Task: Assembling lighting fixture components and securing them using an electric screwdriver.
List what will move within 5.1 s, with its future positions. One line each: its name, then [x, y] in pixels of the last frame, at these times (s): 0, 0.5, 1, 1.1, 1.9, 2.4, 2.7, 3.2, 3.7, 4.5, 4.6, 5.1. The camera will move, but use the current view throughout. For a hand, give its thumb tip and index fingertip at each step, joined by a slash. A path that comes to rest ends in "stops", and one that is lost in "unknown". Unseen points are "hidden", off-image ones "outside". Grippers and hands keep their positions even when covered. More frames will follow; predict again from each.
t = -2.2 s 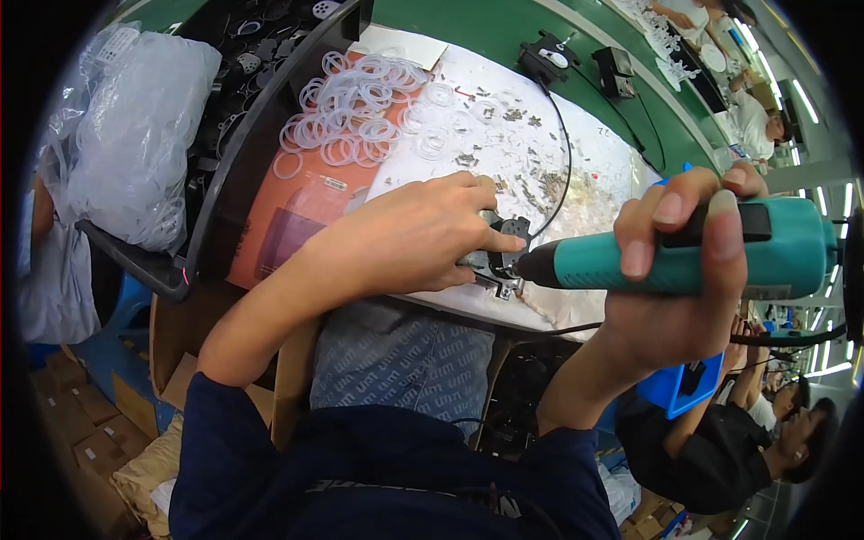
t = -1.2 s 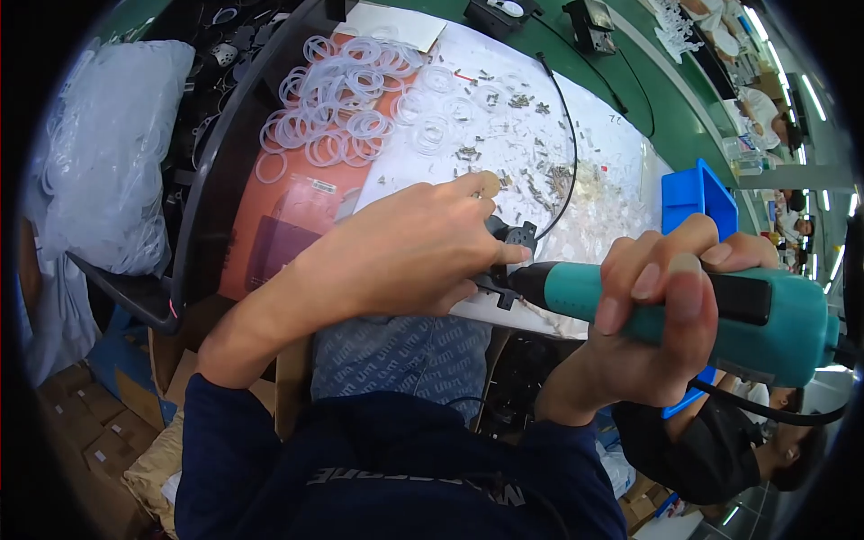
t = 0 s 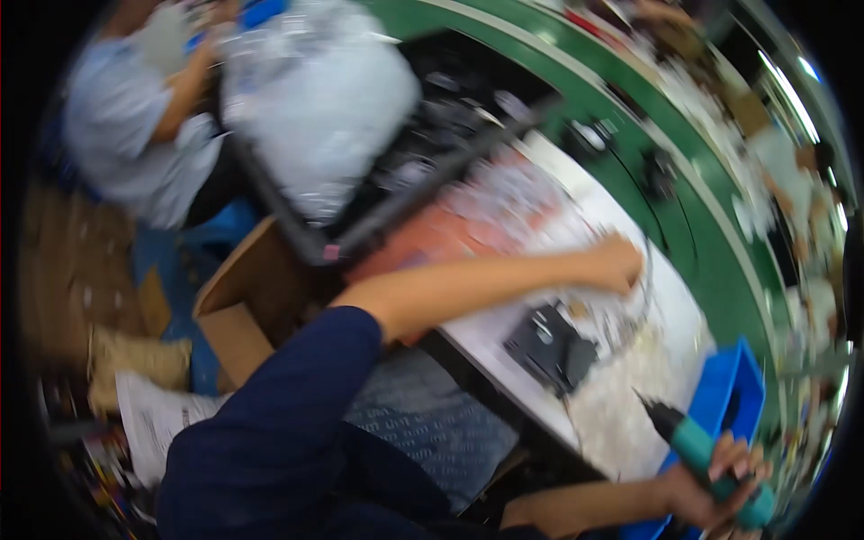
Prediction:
teal electric screwdriver: [705, 459] [712, 394] [711, 332] [711, 333] [700, 334] [722, 351] [731, 347] [697, 335] [694, 334] [724, 363] [724, 364] [730, 356]
small metal screw: hidden hidden hidden hidden hidden hidden hidden hidden hidden [624, 326] [624, 326] [643, 307]
left hand: [618, 289]/[621, 281] [618, 267]/[626, 266] [627, 285]/[631, 280] [625, 286]/[630, 280] [616, 288]/[621, 282] [618, 287]/[619, 283] [617, 301]/[614, 289] [619, 323]/[629, 309] [620, 327]/[643, 308] [612, 325]/[659, 308] [612, 326]/[658, 307] [617, 321]/[664, 289]

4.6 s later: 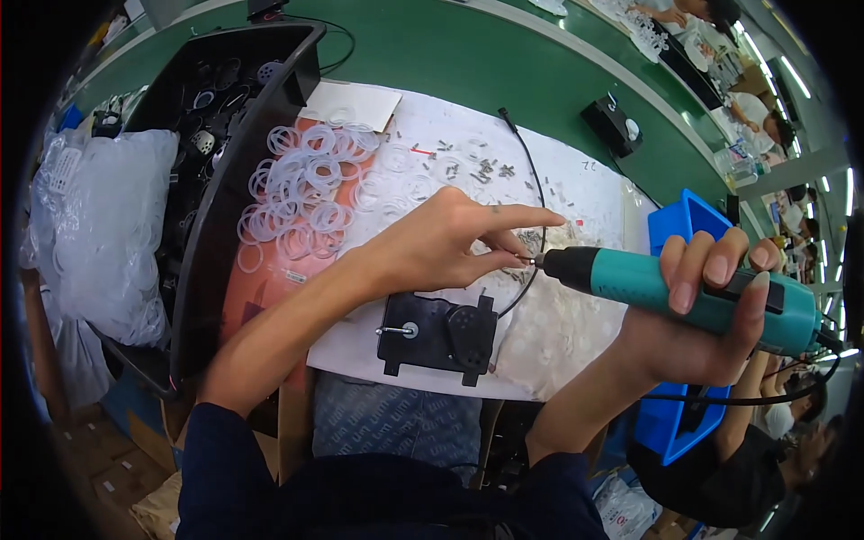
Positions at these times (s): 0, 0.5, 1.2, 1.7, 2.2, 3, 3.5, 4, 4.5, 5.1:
teal electric screwdriver: [682, 290] [688, 286] [714, 305] [700, 298] [690, 276] outside outside outside [638, 464] [624, 458]
black motor unit with cable: [437, 335] [437, 335] [446, 329] [441, 328] [445, 326] [548, 437] hidden hidden hidden hidden
black motor unit with cable: [612, 126] [612, 126] [612, 126] [612, 126] [612, 126] [612, 126] [612, 126] [612, 126] [370, 38] [430, 353]
left hand: [511, 262]/[562, 219] [510, 263]/[557, 200] [415, 366]/[482, 332] [407, 370]/[475, 337] [411, 367]/[477, 334] [552, 466]/[582, 394] outside/[457, 533] [496, 512]/[499, 510] [343, 39]/[386, 21] [415, 353]/[429, 273]
right hand: [766, 292]/[764, 244] [768, 272]/[757, 232] [712, 271]/[701, 251] [678, 279]/[669, 258] [638, 270]/[630, 253] outside outside outside [636, 466]/[660, 444] [632, 469]/[652, 432]

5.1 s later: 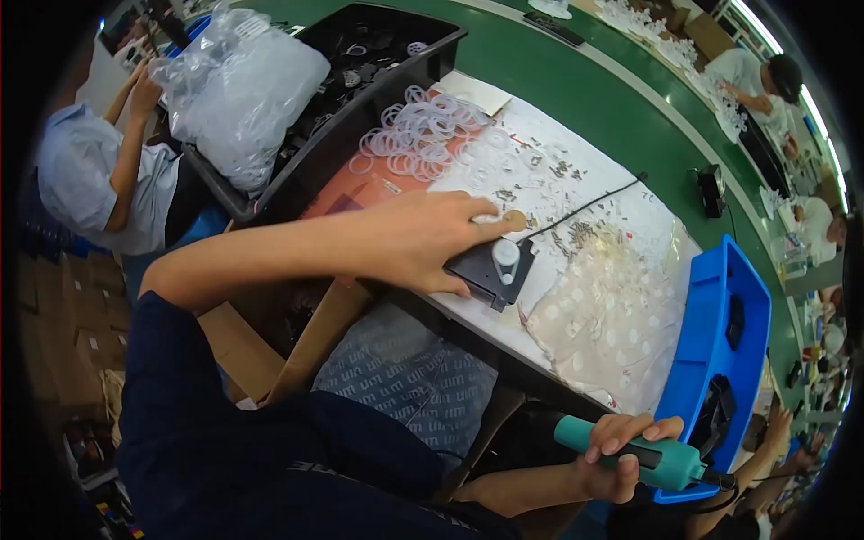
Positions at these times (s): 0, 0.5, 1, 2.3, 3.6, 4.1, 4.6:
teal electric screwdriver: [624, 450] [625, 419] [641, 412] [632, 427] [695, 238] [681, 240] [684, 240]
black perforated oval cover: hidden hidden [466, 117] [512, 276] stops
left hand: [470, 278]/[506, 215] [406, 46]/[393, 35] [485, 148]/[496, 114] [497, 295]/[521, 270] [579, 172]/[581, 172] [573, 218]/[564, 199] [574, 211]/[574, 204]
right hand: [630, 460]/[657, 433] [620, 420]/[651, 393] [641, 419]/[677, 392] [587, 426]/[643, 400] [772, 247]/[758, 228] [767, 263]/[753, 236] [772, 253]/[750, 229]

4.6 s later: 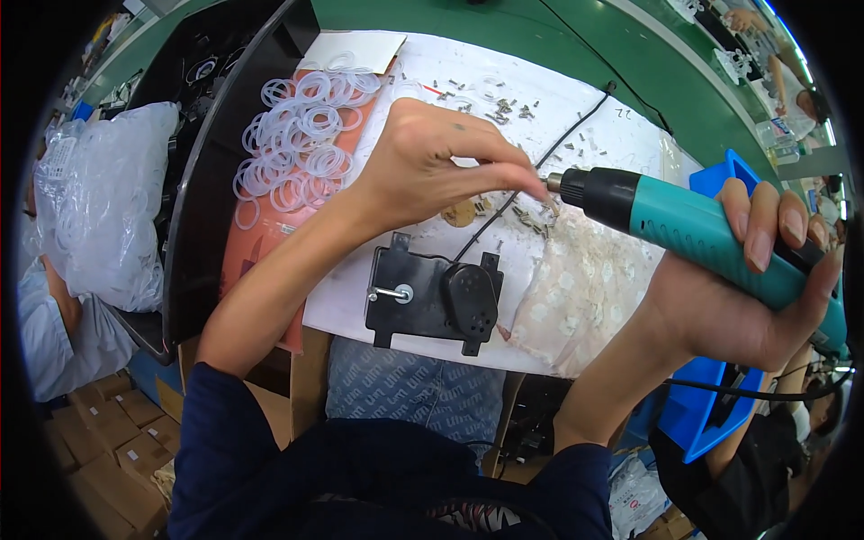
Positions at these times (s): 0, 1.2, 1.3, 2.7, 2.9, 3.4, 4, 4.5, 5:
teal electric screwdriver: [709, 232] [580, 372] [581, 369] [553, 408] [526, 420] [531, 437] [686, 474] [721, 465] [743, 366]
small metal screw: [539, 180] [411, 336] [411, 335] [393, 335] hidden hidden hidden hidden hidden
left hand: [525, 182]/[523, 168] [480, 285]/[529, 273] [481, 285]/[529, 273] [483, 280]/[529, 274] [484, 280]/[530, 274] [477, 284]/[522, 278] [437, 128]/[439, 107] [430, 132]/[424, 122] [489, 183]/[510, 136]
right hand: [834, 284]/[811, 236] [806, 449]/[786, 268] [805, 442]/[781, 268] outside/[755, 370] outside/[705, 413] [596, 532]/[688, 438] outside/[769, 509] [737, 530]/[776, 472] unknown

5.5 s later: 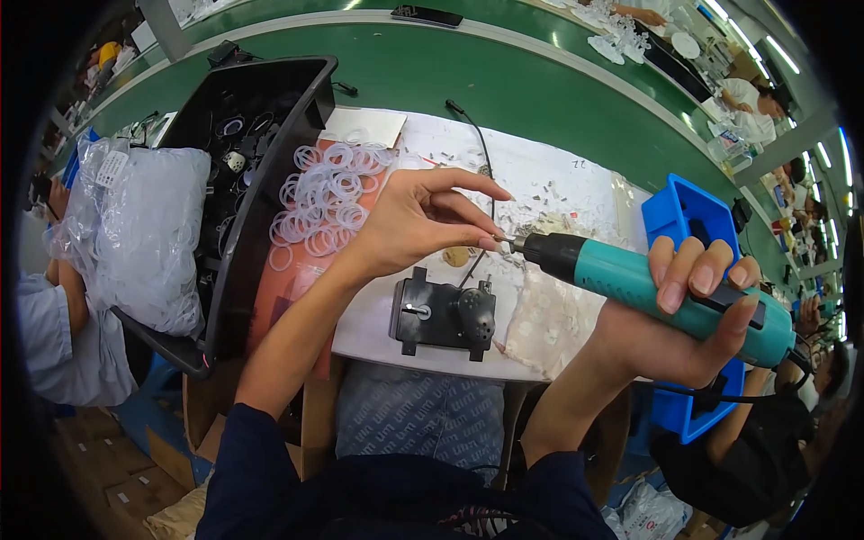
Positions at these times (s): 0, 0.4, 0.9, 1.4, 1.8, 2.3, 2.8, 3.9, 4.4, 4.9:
teal electric screwdriver: [659, 288] [675, 252] [679, 259] [652, 241] [656, 241] [650, 250] [641, 252] [713, 371] [711, 368] [710, 386]
black motor unit with cable: hidden hidden hidden hidden hidden hidden hidden [725, 212] [683, 155] [687, 98]
small metal screw: [498, 239] [539, 282] hidden hidden hidden hidden hidden hidden hidden hidden
left hand: [486, 240]/[503, 196] [465, 327]/[503, 264] [414, 343]/[476, 319] [415, 344]/[474, 320] [418, 343]/[477, 321] [412, 344]/[475, 321] [429, 340]/[484, 317] [321, 524]/[318, 519] [678, 147]/[663, 123] [661, 124]/[659, 59]
right hand: [755, 312]/[739, 279] [726, 225]/[706, 192] [678, 227]/[651, 212] [650, 197]/[626, 191] [612, 218]/[611, 213] [572, 241]/[589, 216] [621, 261]/[613, 235] [757, 399]/[760, 372] [701, 350]/[713, 349] [712, 363]/[718, 360]

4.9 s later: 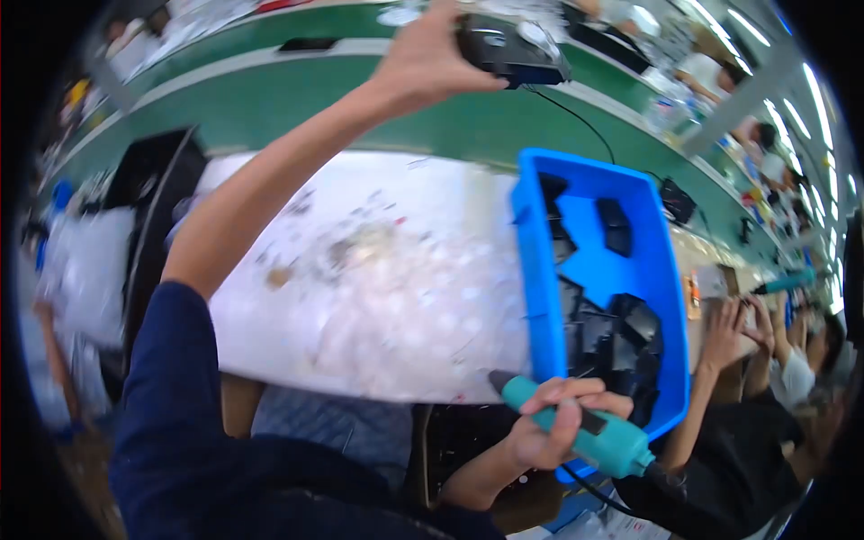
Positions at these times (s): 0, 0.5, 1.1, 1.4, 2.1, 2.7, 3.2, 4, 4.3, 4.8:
teal electric screwdriver: [574, 425] [546, 403] [397, 357] [378, 338] [428, 357] [407, 352] [391, 358] [378, 375] [391, 372] [418, 276]
black motor unit with cable: [510, 50] [242, 347] [269, 344] stops
black perforated oval cover: hidden hidden hidden hidden hidden hidden [150, 206] [325, 322] [328, 322] [320, 328]
left hand: [496, 94]/[486, 20] [256, 367]/[222, 290] [189, 225]/[192, 209] [153, 153]/[157, 147] [153, 191]/[149, 172] [159, 198]/[150, 201] [138, 228]/[140, 213] [280, 345]/[314, 328] [292, 336]/[318, 318] [331, 233]/[330, 220]
right hand: [572, 395]/[592, 388] [554, 360]/[563, 361] [377, 317]/[402, 296] [335, 297]/[363, 283] [410, 313]/[429, 302] [383, 312]/[403, 300] [355, 314]/[373, 302] [339, 326]/[354, 323] [353, 325]/[372, 314] [417, 216]/[428, 179]

